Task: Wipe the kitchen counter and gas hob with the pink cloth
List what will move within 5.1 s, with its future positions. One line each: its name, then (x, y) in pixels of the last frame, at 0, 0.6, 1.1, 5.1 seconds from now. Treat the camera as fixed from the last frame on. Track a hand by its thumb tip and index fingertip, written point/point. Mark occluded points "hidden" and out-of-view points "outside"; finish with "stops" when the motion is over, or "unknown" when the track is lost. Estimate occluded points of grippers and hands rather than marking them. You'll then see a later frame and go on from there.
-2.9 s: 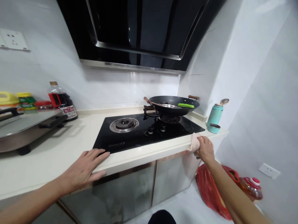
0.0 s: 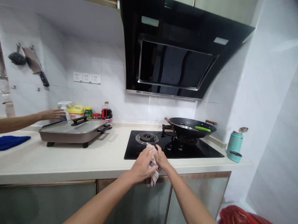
pink cloth: (152, 163) (163, 164) (180, 165) (116, 140)
left hand: (153, 168)/(156, 154) (170, 177)/(166, 155) (188, 176)/(184, 160) (118, 143)/(117, 137)
right hand: (156, 152)/(156, 147) (198, 165)/(198, 161) (200, 167)/(199, 162) unknown

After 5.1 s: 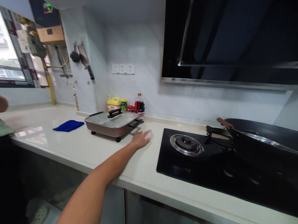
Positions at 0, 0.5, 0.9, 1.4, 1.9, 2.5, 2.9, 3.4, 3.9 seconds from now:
pink cloth: (147, 135) (161, 134) (156, 158) (165, 150) (180, 154) (217, 181) (209, 163) (215, 161) (233, 194)
left hand: (149, 140)/(148, 131) (162, 136)/(161, 131) (155, 163)/(158, 153) (165, 154)/(168, 148) (193, 160)/(195, 153) (222, 196)/(224, 178) (215, 165)/(209, 158) (220, 160)/(218, 154) (236, 204)/(238, 190)

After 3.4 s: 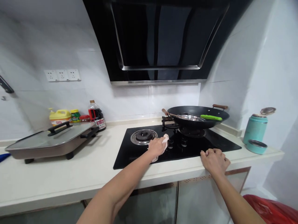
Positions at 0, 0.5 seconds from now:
pink cloth: (162, 144) (167, 162)
left hand: (164, 142)/(164, 138) (168, 168)/(171, 158)

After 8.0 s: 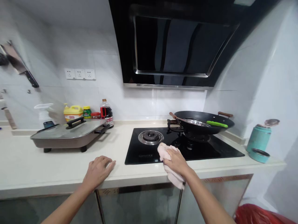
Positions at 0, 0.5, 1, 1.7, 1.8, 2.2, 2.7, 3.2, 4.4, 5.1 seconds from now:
pink cloth: (171, 164) (207, 164) (204, 153) (190, 165) (189, 164) (188, 160) (180, 172) (164, 148) (179, 139) (196, 143)
right hand: (166, 160)/(164, 151) (204, 156)/(202, 152) (195, 145)/(196, 140) (179, 140)/(181, 138) unknown

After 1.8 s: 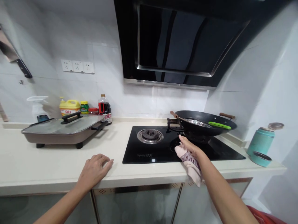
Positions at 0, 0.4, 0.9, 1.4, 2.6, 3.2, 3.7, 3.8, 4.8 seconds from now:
pink cloth: (189, 165) (187, 161) (180, 173) (164, 148) (180, 139) (196, 144) (211, 161) (212, 161) (171, 170)

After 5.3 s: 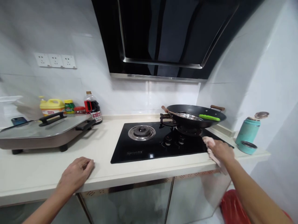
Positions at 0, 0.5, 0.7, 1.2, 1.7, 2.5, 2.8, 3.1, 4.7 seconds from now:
pink cloth: (214, 152) (204, 163) (172, 168) (113, 184) (152, 166) (163, 166) (158, 168) (115, 176) (147, 173)
left hand: (93, 161)/(92, 166) (95, 161)/(95, 165) (97, 161)/(96, 163) (93, 158)/(94, 163) (92, 160)/(94, 163) (180, 178)/(175, 158) (171, 175)/(167, 160) (124, 176)/(123, 162) (148, 183)/(155, 173)
right hand: (208, 143)/(210, 143) (200, 153)/(206, 154) (166, 159)/(172, 158) (107, 179)/(108, 172) (161, 155)/(161, 154) (185, 163)/(183, 155) (187, 165)/(184, 157) (186, 165)/(184, 157) unknown

